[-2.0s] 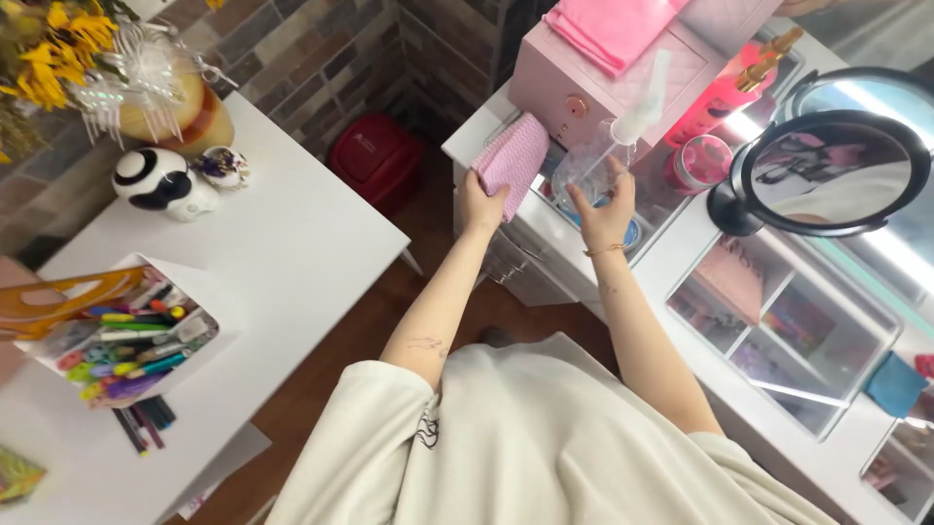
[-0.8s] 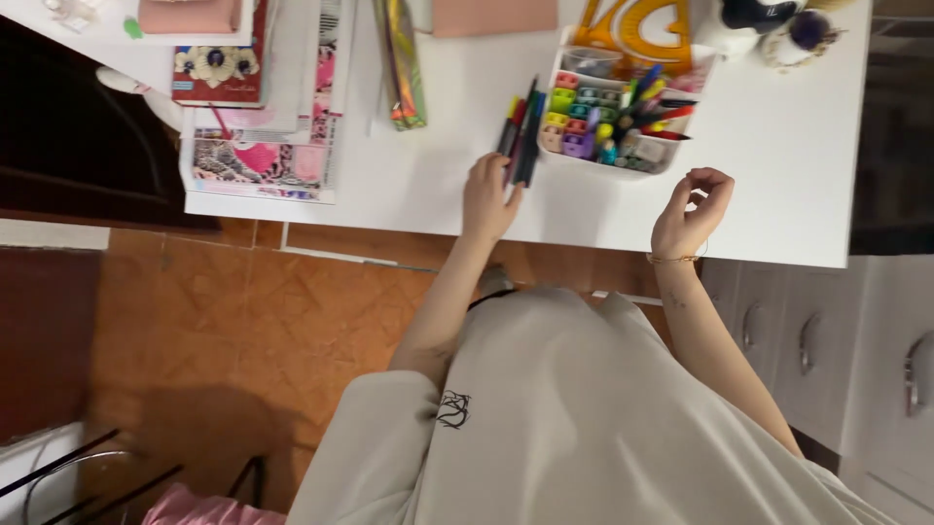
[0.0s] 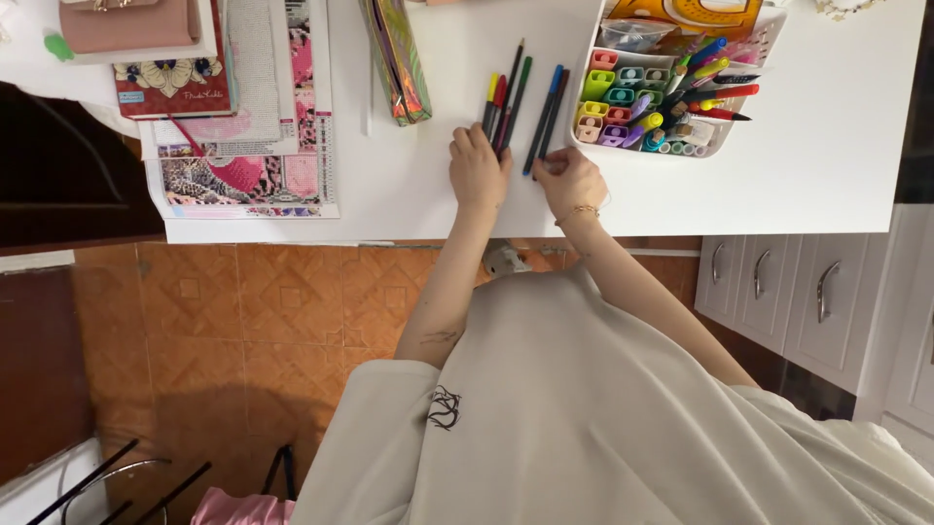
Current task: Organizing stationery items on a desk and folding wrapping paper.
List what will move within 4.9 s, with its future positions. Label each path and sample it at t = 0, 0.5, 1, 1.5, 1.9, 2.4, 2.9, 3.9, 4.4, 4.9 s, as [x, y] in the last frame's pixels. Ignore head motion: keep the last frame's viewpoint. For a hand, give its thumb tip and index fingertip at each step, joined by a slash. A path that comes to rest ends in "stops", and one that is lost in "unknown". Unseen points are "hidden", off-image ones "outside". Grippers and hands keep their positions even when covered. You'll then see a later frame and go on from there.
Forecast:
brown-capped marker: [555, 114] [544, 122] [529, 129] [737, 151] [751, 81] hidden hidden hidden hidden hidden
blue-capped marker: [543, 120] [516, 111] [520, 122] [520, 122] [520, 122] [520, 122] [520, 122] [546, 119] [552, 102] [831, 109]
green-capped marker: [517, 105] [517, 105] [517, 105] [517, 105] [517, 105] [517, 105] [517, 105] [548, 113] [550, 110] [550, 125]
left hand: [508, 153]/[478, 125] [521, 156]/[517, 145] [538, 154]/[523, 152] [683, 176]/[677, 149] [666, 109]/[676, 101] [669, 81]/[730, 44] [562, 125]/[547, 100] [550, 151]/[537, 141] [565, 143]/[558, 140] [676, 157]/[676, 127]
right hand: [535, 163]/[551, 163] [534, 168]/[550, 171] [526, 183]/[540, 174] [729, 152]/[727, 145] [739, 93]/[741, 90] [728, 82]/[748, 48] [741, 101]/[744, 46] [641, 177]/[636, 172] [647, 169]/[642, 161] [888, 107]/outside

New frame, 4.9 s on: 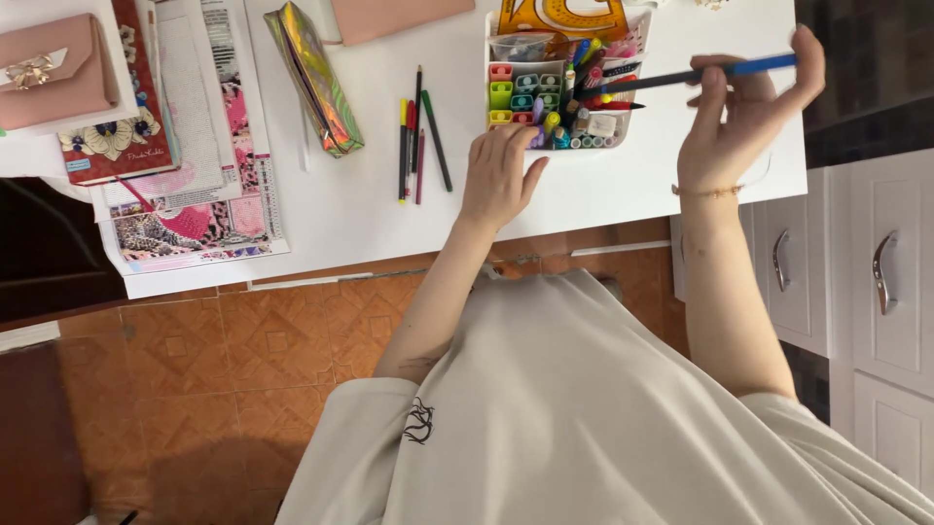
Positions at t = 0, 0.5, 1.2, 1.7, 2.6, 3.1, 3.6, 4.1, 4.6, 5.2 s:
blue-capped marker: [693, 76] [610, 76] hidden hidden hidden hidden hidden hidden hidden hidden
green-capped marker: [436, 140] [436, 140] [436, 140] [436, 140] [436, 140] [436, 140] [436, 140] [436, 140] [436, 140] [435, 94]
left hand: [546, 157]/[533, 130] [540, 135]/[542, 118] [611, 105]/[598, 72] [594, 77]/[611, 59] [608, 82]/[606, 82] [604, 83]/[601, 76] [617, 101]/[615, 92] [616, 81]/[608, 41] [458, 159]/[411, 148] [454, 146]/[442, 147]
right hand: [719, 78]/[806, 47] [610, 91]/[601, 66] [609, 80]/[613, 77] [639, 79]/[646, 78] [651, 100]/[658, 100] [643, 101]/[643, 102] [638, 106]/[644, 101] [626, 122]/[647, 124] [642, 116]/[658, 124] [643, 128]/[658, 138]

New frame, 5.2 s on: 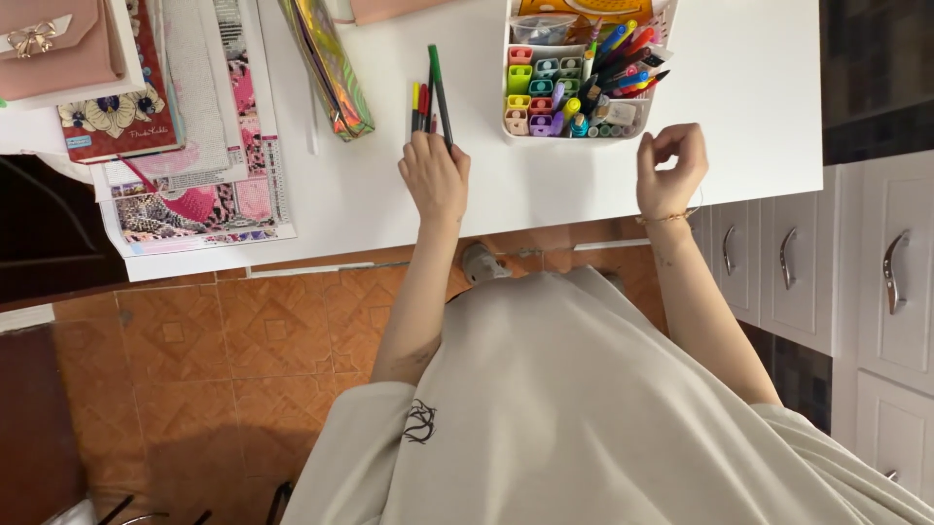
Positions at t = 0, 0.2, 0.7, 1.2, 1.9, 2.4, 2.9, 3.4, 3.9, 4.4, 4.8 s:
green-capped marker: [441, 99] [573, 122] [753, 97] [660, 73] hidden hidden hidden hidden hidden hidden hidden
short maroon pencil: [452, 155] [452, 155] [452, 155] [452, 155] [452, 155] [455, 125] [626, 146] [629, 64] hidden hidden hidden
long black pencil: [429, 99] [429, 99] [429, 99] [429, 99] [429, 99] [429, 99] [429, 99] [429, 99] [429, 99] [449, 120] [419, 118]
red-capped pen: [423, 109] [423, 109] [423, 109] [423, 109] [423, 109] [423, 109] [423, 109] [423, 109] [423, 109] [436, 143] [427, 147]
left hand: [458, 150]/[445, 152] [535, 171]/[527, 170] [637, 162]/[669, 68] [599, 140]/[618, 65] [448, 165]/[424, 146] [446, 151]/[436, 152] [603, 157]/[593, 145] [537, 156]/[532, 152] [432, 158]/[419, 148] [434, 167]/[421, 162] [424, 163]/[415, 166]
right hand: [646, 134]/[661, 144] [628, 152]/[650, 122] [767, 95]/[823, 81] [627, 85]/[653, 59] [665, 92]/[675, 50] [673, 117]/[677, 99] [647, 128]/[650, 126] [623, 51]/[624, 47] [598, 67]/[606, 53] [632, 78]/[631, 67] [582, 132]/[584, 129]

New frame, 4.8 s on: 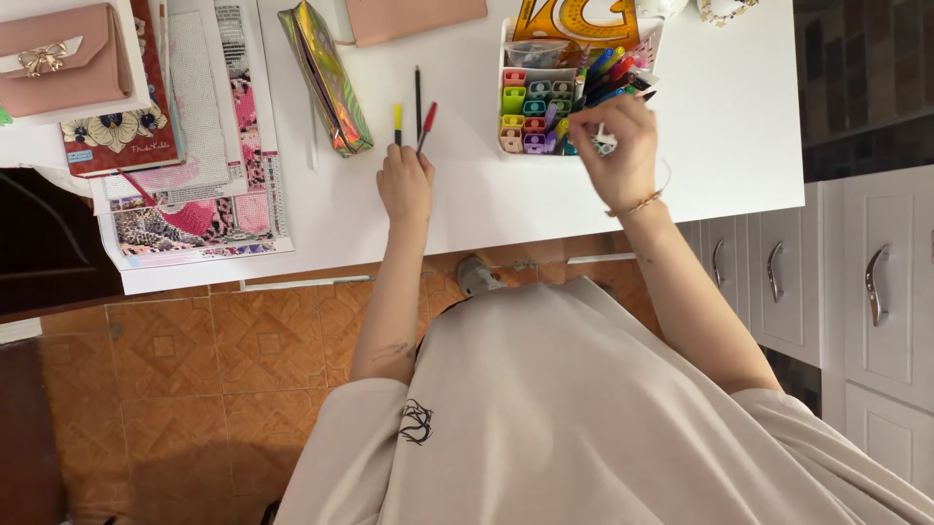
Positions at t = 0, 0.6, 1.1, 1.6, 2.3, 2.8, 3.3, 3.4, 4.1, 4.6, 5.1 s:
long black pencil: [417, 111] [630, 138] [614, 119] hidden hidden hidden hidden hidden hidden hidden hidden
red-capped pen: [423, 134] [527, 173] [419, 162] [432, 162] [591, 151] [642, 89] hidden hidden hidden hidden hidden
yellow-capped marker: [398, 130] [398, 130] [398, 130] [398, 130] [398, 130] [398, 130] [409, 140] [409, 147] [650, 150] [649, 99] hidden
left hand: [423, 159]/[414, 161] [513, 197]/[504, 200] [424, 190]/[412, 163] [430, 195]/[420, 171] [541, 180]/[548, 155] [445, 164]/[436, 154] [423, 180]/[409, 165] [418, 178]/[406, 164] [580, 179]/[604, 149] [533, 173]/[536, 156] [510, 193]/[512, 187]
right hand: [573, 126]/[576, 122] [652, 123]/[634, 129] [620, 114]/[622, 105] [618, 118]/[652, 80] [602, 145]/[602, 136] [646, 86]/[664, 72] [621, 87]/[629, 88] [619, 90]/[625, 88] [656, 140]/[646, 133] [631, 100]/[652, 81] [629, 130]/[628, 113]

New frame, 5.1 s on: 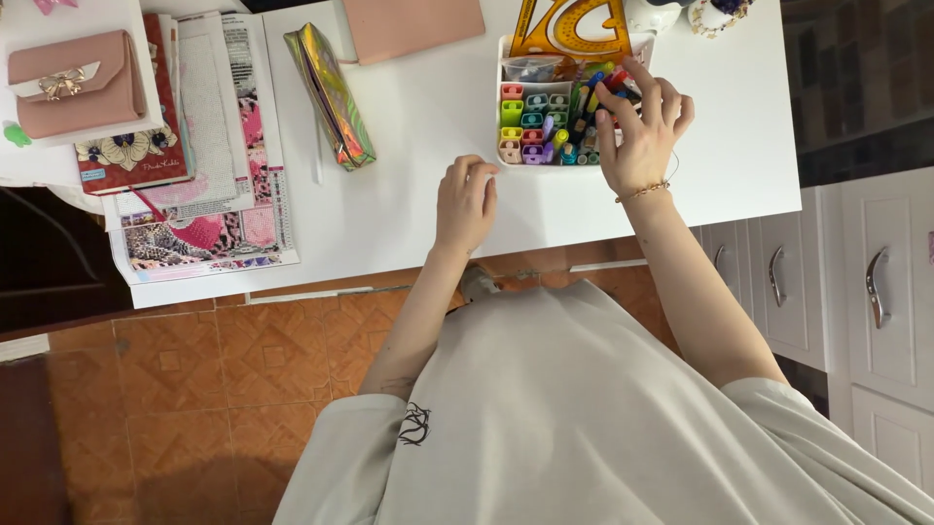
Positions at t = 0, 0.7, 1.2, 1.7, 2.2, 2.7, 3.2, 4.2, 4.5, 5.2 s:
white stationery organizer: [568, 104] [505, 112] [588, 171] [920, 394] outside outside outside stops
iridescent pencil case: [330, 96] [330, 96] [330, 96] [330, 96] [330, 96] [330, 96] [330, 96] [223, 166] [281, 186] [703, 367]
left hand: [493, 183]/[494, 177] [417, 142]/[446, 124] [491, 167]/[524, 151] [804, 316]/[804, 296] outside/[922, 320] [915, 292]/[909, 303] [749, 279]/[729, 247] [320, 200]/[285, 185] [361, 249]/[335, 220] [609, 406]/[640, 287]
right hand: [602, 112]/[600, 96] [608, 101]/[577, 85] [689, 212]/[659, 180] outside/[925, 412] outside outside [821, 392]/[820, 384] [497, 237]/[491, 234] [410, 218]/[429, 181] [677, 352]/[687, 308]

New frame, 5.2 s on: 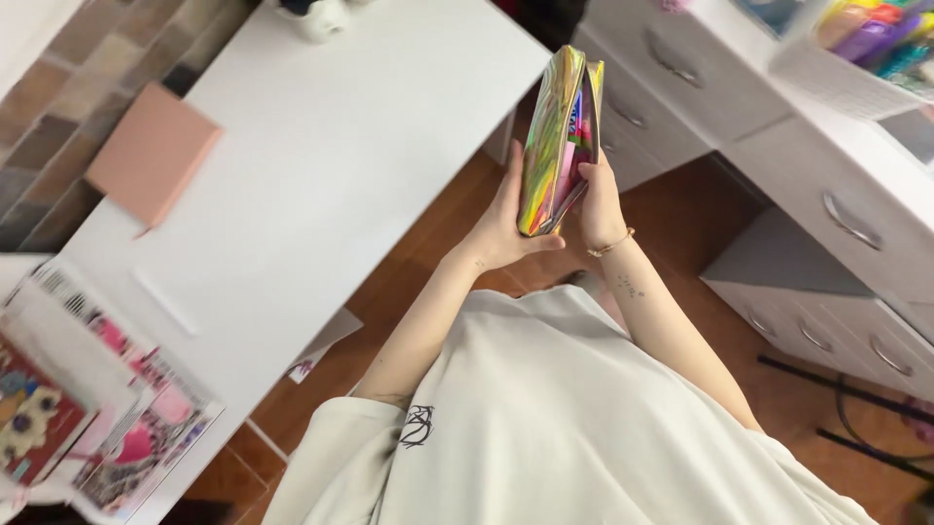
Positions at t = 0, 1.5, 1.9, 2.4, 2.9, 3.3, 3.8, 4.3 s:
iridescent pencil case: [560, 141] [654, 121] [652, 138] [715, 170] outside outside outside hidden
left hand: [565, 243]/[510, 141] [637, 169]/[611, 121] [623, 215]/[599, 139] [652, 242]/[667, 161] [881, 253]/[863, 181] [796, 228]/[766, 195] [665, 206]/[653, 174] [378, 404]/[379, 402]
right hand: [584, 165]/[569, 130] [642, 145]/[653, 136] [688, 69]/[696, 76] [765, 122]/[760, 118] [906, 194]/outside outside [698, 171]/[645, 160] [388, 386]/[386, 383]

